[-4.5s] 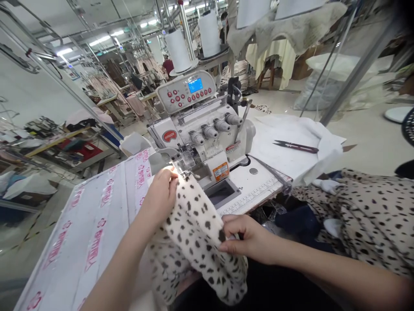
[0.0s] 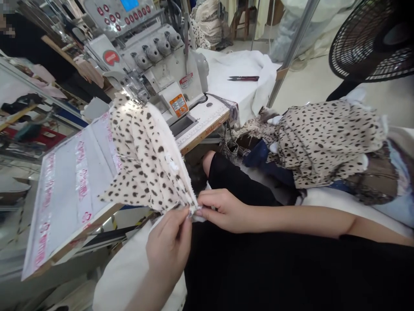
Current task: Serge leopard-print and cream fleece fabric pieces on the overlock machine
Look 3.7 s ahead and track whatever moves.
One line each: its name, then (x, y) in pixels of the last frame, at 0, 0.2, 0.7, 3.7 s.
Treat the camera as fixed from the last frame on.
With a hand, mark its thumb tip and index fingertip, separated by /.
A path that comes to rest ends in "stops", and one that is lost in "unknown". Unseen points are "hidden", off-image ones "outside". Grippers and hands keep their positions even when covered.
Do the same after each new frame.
right hand: (196, 213)/(202, 219) (197, 209)/(203, 216) (205, 213)/(213, 217) unknown

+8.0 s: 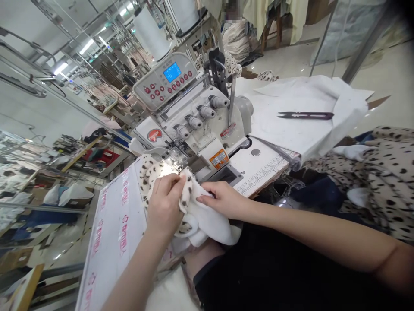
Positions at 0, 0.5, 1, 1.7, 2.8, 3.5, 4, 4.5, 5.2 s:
leopard-print and cream fleece fabric piece: (184, 203) (186, 201) (180, 191) (174, 193) (168, 199) (173, 192) (183, 198) (185, 203) (183, 199)
left hand: (183, 188)/(185, 177) (175, 195)/(187, 178) (186, 200)/(182, 188) (193, 204)/(194, 192) (187, 226)/(186, 218) (195, 207)/(200, 193) (187, 196)/(185, 186) (191, 190)/(194, 182) (183, 197)/(189, 182)
right hand: (199, 198)/(207, 201) (200, 197)/(213, 201) (202, 204)/(205, 205) (203, 208)/(211, 213) (189, 224)/(183, 225) (202, 209)/(208, 216) (201, 205)/(204, 210) (200, 202)/(205, 210) (200, 213)/(205, 217)

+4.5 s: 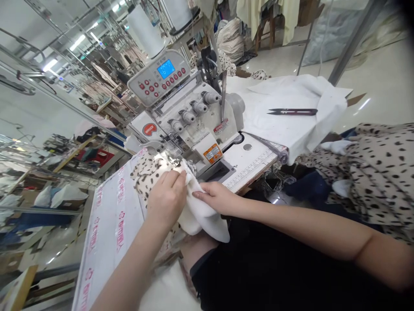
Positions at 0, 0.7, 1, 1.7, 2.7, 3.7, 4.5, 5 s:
leopard-print and cream fleece fabric piece: (180, 194) (178, 191) (178, 195) (175, 185) (176, 191) (170, 189) (177, 196) (167, 194)
left hand: (185, 182)/(188, 174) (178, 188)/(184, 174) (177, 180)/(180, 171) (180, 181)/(178, 175) (178, 179)/(182, 165) (203, 207)/(203, 197) (167, 171)/(172, 170) (192, 230)/(175, 223)
right hand: (194, 194)/(199, 201) (194, 203)/(199, 208) (191, 194)/(196, 199) (194, 194)/(200, 200) (189, 187)/(203, 191) (202, 190)/(208, 201) (187, 182)/(204, 186) (203, 221)/(202, 210)

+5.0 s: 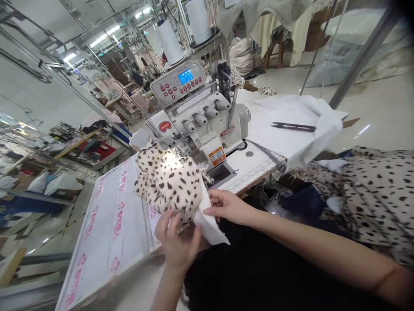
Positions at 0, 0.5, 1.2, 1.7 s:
leopard-print and cream fleece fabric piece: (173, 186) (182, 206) (187, 215) (187, 202)
left hand: (192, 223)/(178, 213) (211, 273)/(225, 270) (230, 277)/(244, 273) (233, 270)/(245, 267)
right hand: (204, 213)/(204, 205) (224, 258)/(218, 251) (248, 285)/(254, 295) (245, 259)/(254, 277)

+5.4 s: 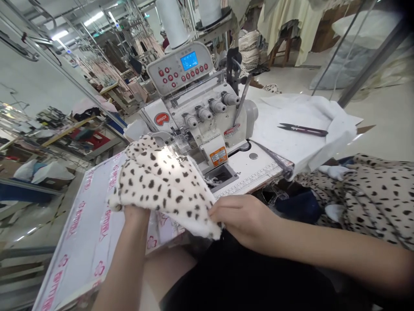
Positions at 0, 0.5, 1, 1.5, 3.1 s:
leopard-print and cream fleece fabric piece: (163, 186) (146, 166) (147, 170) (142, 175) (130, 244)
right hand: (225, 216)/(217, 228) (203, 182)/(192, 187) (196, 175)/(187, 172) (197, 176)/(190, 179) outside/(202, 284)

